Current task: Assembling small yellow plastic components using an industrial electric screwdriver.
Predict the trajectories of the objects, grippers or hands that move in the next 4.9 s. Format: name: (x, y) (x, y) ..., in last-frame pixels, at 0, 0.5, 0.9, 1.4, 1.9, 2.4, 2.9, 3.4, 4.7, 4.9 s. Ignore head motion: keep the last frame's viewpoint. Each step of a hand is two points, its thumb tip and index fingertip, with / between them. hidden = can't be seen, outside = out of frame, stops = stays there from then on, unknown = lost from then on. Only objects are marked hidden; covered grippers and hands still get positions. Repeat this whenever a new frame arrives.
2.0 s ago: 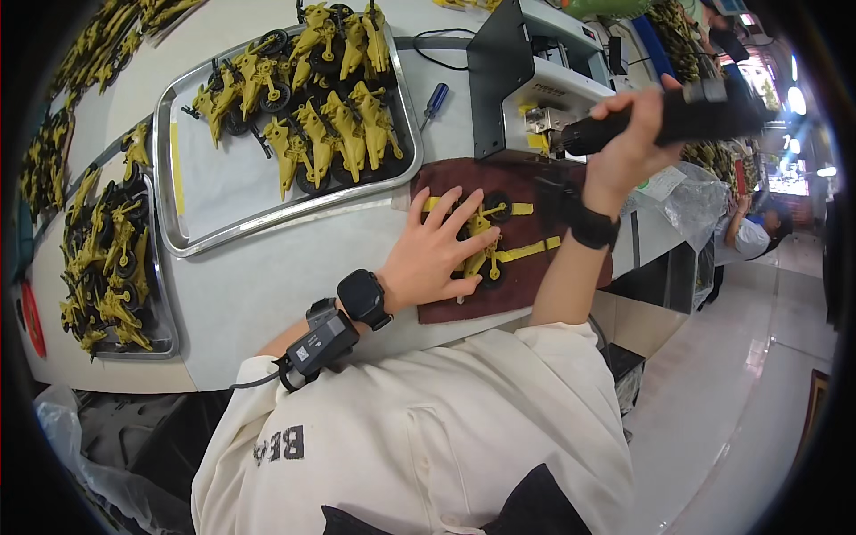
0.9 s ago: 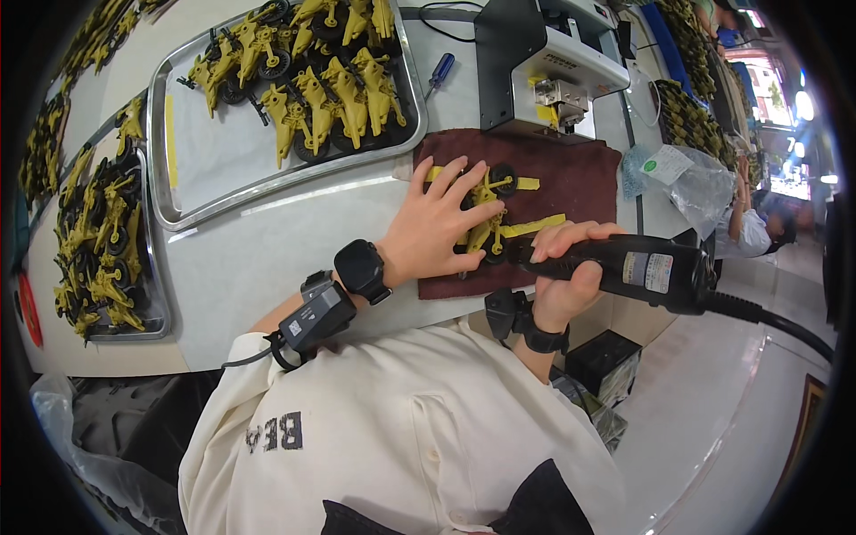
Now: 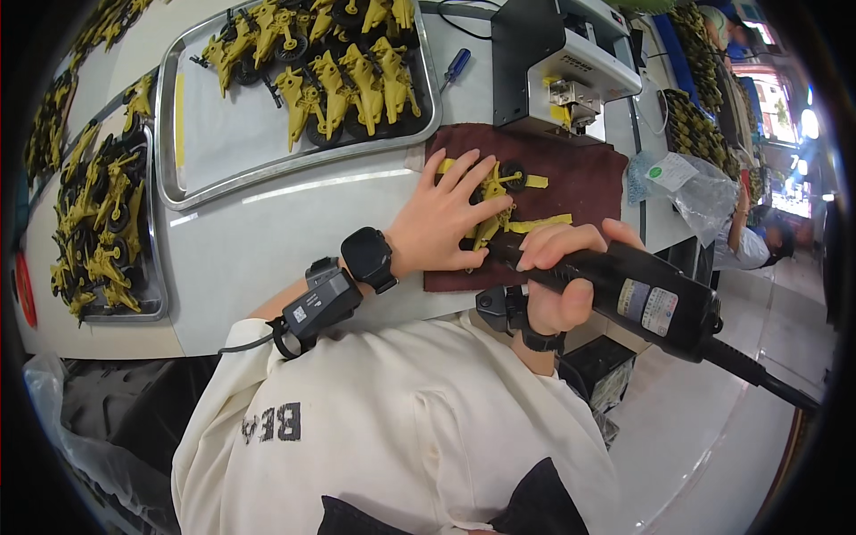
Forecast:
black electric screwdriver: (615, 288) (604, 269) (660, 284) (639, 263) (677, 262) (691, 130) (649, 217) (632, 211) (621, 178) (716, 161)
yellow toy motorcycle: (494, 205) (491, 200) (498, 208) (149, 173) stops
yellow toy motorcycle: (229, 48) (229, 48) (229, 48) (229, 48) (174, 52) (493, 201) (496, 203) (493, 202) (488, 202) (497, 202)
left hand: (479, 248)/(510, 201) (489, 252)/(508, 202) (483, 269)/(506, 214) unknown
right hand: (579, 292)/(620, 211) (540, 268)/(575, 220) (665, 275)/(660, 230) (660, 249)/(659, 217) (697, 253)/(702, 232) (670, 107)/(680, 94) (639, 204)/(652, 161) (608, 199)/(614, 167) (589, 160)/(605, 126) (732, 133)/(736, 116)

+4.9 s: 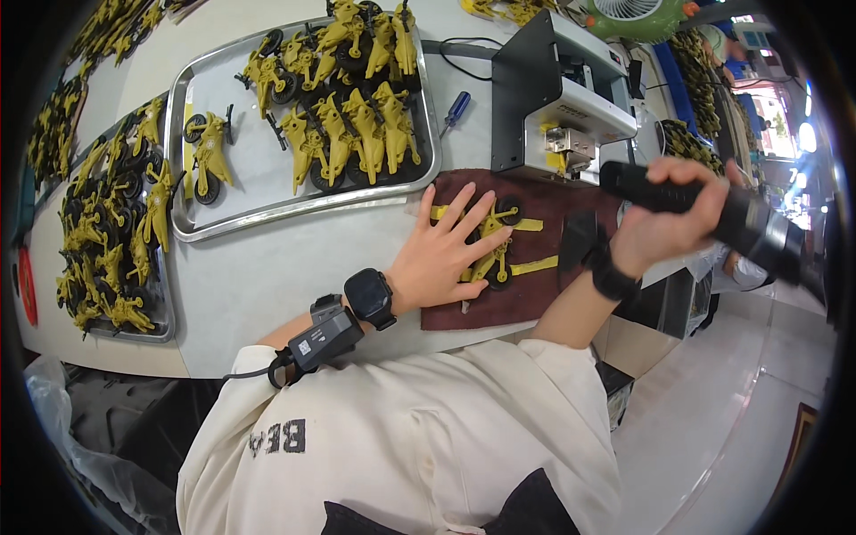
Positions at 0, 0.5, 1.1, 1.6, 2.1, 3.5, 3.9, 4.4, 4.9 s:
black electric screwdriver: (702, 207) (653, 208) (623, 181) (681, 170) (628, 317) (625, 303) (602, 317) (587, 318) (627, 290)
yellow toy motorcycle: (491, 245) (489, 244) (486, 245) (488, 244) (490, 244) (490, 243) (487, 239) (486, 233) (88, 244)
right hand: (718, 181)/(725, 158) (671, 213)/(650, 151) (617, 188)/(602, 150) (700, 162)/(694, 127) (630, 361)/(634, 258) (630, 357)/(628, 240) (598, 366)/(597, 251) (556, 330)/(565, 264) (667, 297)/(649, 257)

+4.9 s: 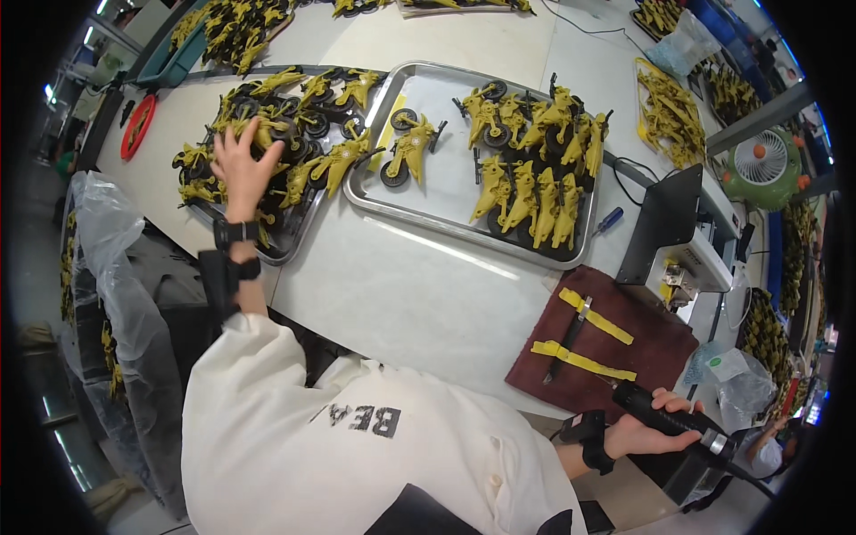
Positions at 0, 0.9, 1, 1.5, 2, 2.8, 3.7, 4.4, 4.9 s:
black electric screwdriver: (673, 419) (660, 419) (660, 422) (655, 420) (652, 418) (652, 435) (756, 337) (694, 386) (685, 353)
yellow toy motorcycle: (342, 158) (313, 151) stops
yellow toy motorcycle: (411, 147) (411, 147) (411, 147) (411, 147) (420, 143) (576, 326) (593, 349) (592, 343) (589, 341)
left hand: (277, 147)/(255, 122) (314, 128)/(329, 99) (311, 126)/(329, 96) (303, 134)/(327, 96) (414, 173)/(433, 117) (539, 366)/(581, 296) (569, 374)/(612, 326) (564, 368)/(608, 317) (562, 369)/(604, 319)
right hand: (700, 434)/(700, 399) (686, 426)/(688, 391) (686, 427)/(687, 393) (679, 425)/(680, 394) (674, 427)/(678, 389) (675, 445)/(677, 411) (772, 322)/(770, 300) (693, 395)/(709, 334) (679, 356)/(685, 315)

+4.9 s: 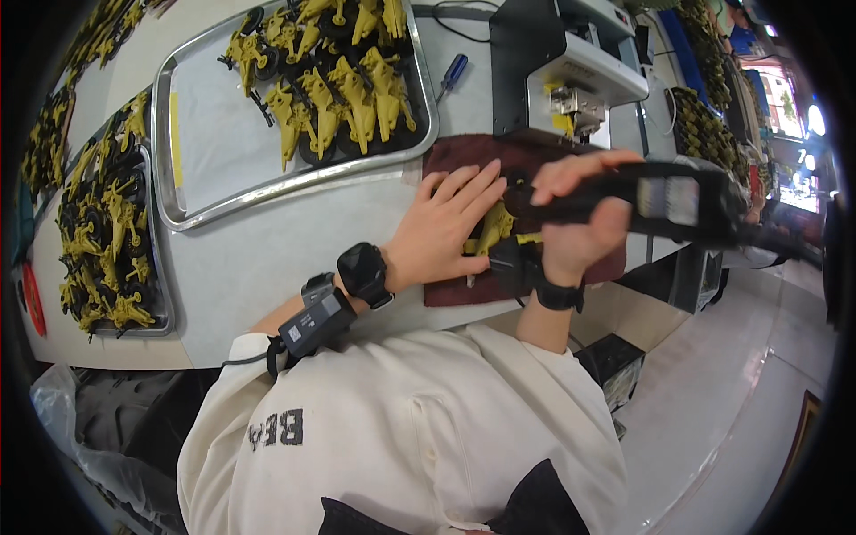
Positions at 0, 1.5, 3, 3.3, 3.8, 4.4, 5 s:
black electric screwdriver: (629, 198) (656, 254) (653, 172) (651, 198) (681, 212) (638, 292) (714, 160)
right hand: (622, 209)/(604, 145) (655, 258)/(657, 189) (636, 150)/(640, 134) (637, 173)/(641, 144) (691, 207)/(681, 155) (633, 293)/(637, 235) (726, 135)/(723, 114)

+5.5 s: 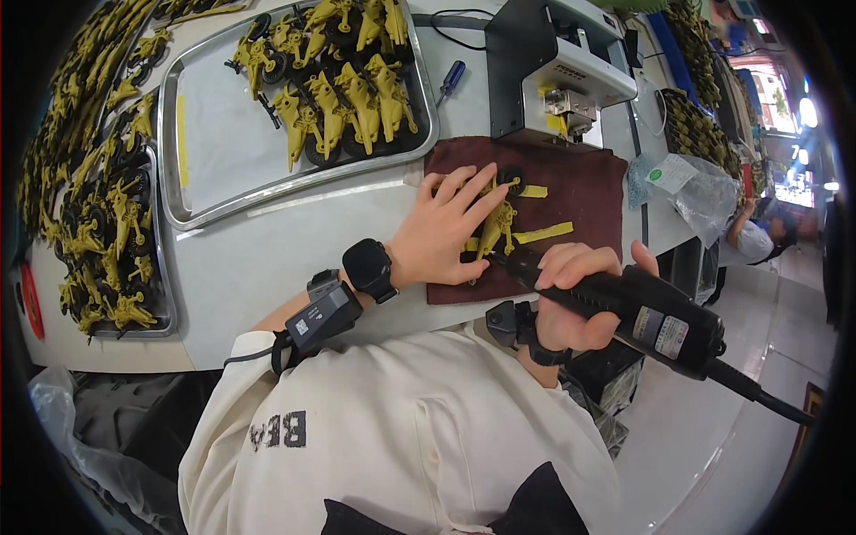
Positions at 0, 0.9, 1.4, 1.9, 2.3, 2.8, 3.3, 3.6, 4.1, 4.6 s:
black electric screwdriver: (625, 308) (718, 195) (685, 136) (679, 120) (688, 131) (686, 128) (690, 127) (681, 122) stops
yellow toy motorcycle: (496, 221) (498, 223) (281, 170) (210, 187) (169, 201) (132, 215) stops
yellow toy motorcycle: (140, 120) (140, 120) (140, 120) (140, 120) (139, 117) (61, 250) (73, 299) stops
yellow plastic fairing piece: hidden hidden hidden hidden (88, 168) (88, 168) (88, 168) (88, 168) (88, 168) (39, 190)
left hand: (478, 261)/(506, 189) (482, 257)/(507, 185) (252, 238)/(189, 160) (111, 169)/(56, 160) (149, 129)/(133, 120) (70, 262)/(54, 269) (100, 303)/(84, 338) (118, 307)/(112, 316) (66, 149)/(55, 139) (41, 215)/(35, 198)
right hand: (617, 332)/(644, 232) (735, 172)/(738, 142) (685, 104)/(693, 92) (669, 88)/(688, 78) (683, 96)/(694, 87) (680, 94)/(692, 87) (682, 94)/(690, 87) stops

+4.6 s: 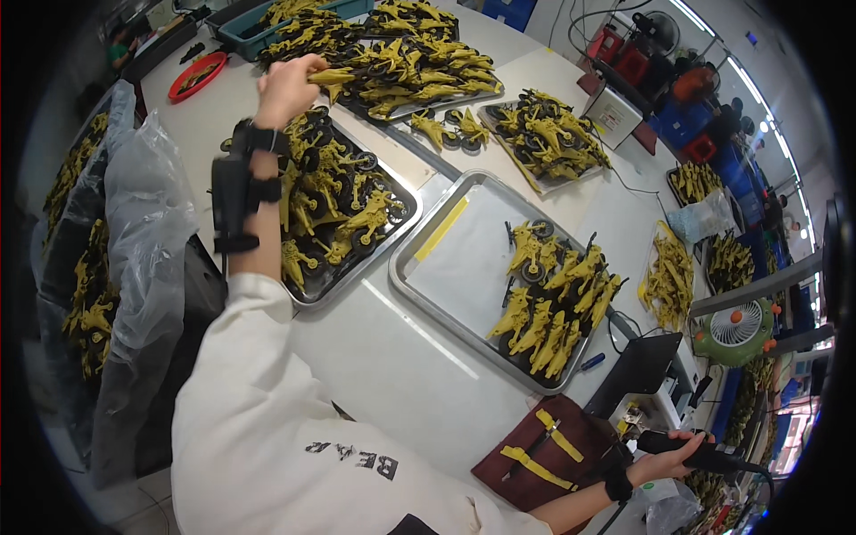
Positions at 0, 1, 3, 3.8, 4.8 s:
black electric screwdriver: (689, 451) (684, 453) hidden (704, 419) (683, 450)
smaller steel tray: (328, 207) (316, 208) hidden (267, 70) (306, 217)
left hand: (308, 91)/(318, 74) (276, 279)/(253, 264) unknown
right hand: (702, 435)/(712, 431) (703, 435)/(709, 431) (706, 404)/(703, 399) (707, 402)/(705, 398) (691, 432)/(712, 429)

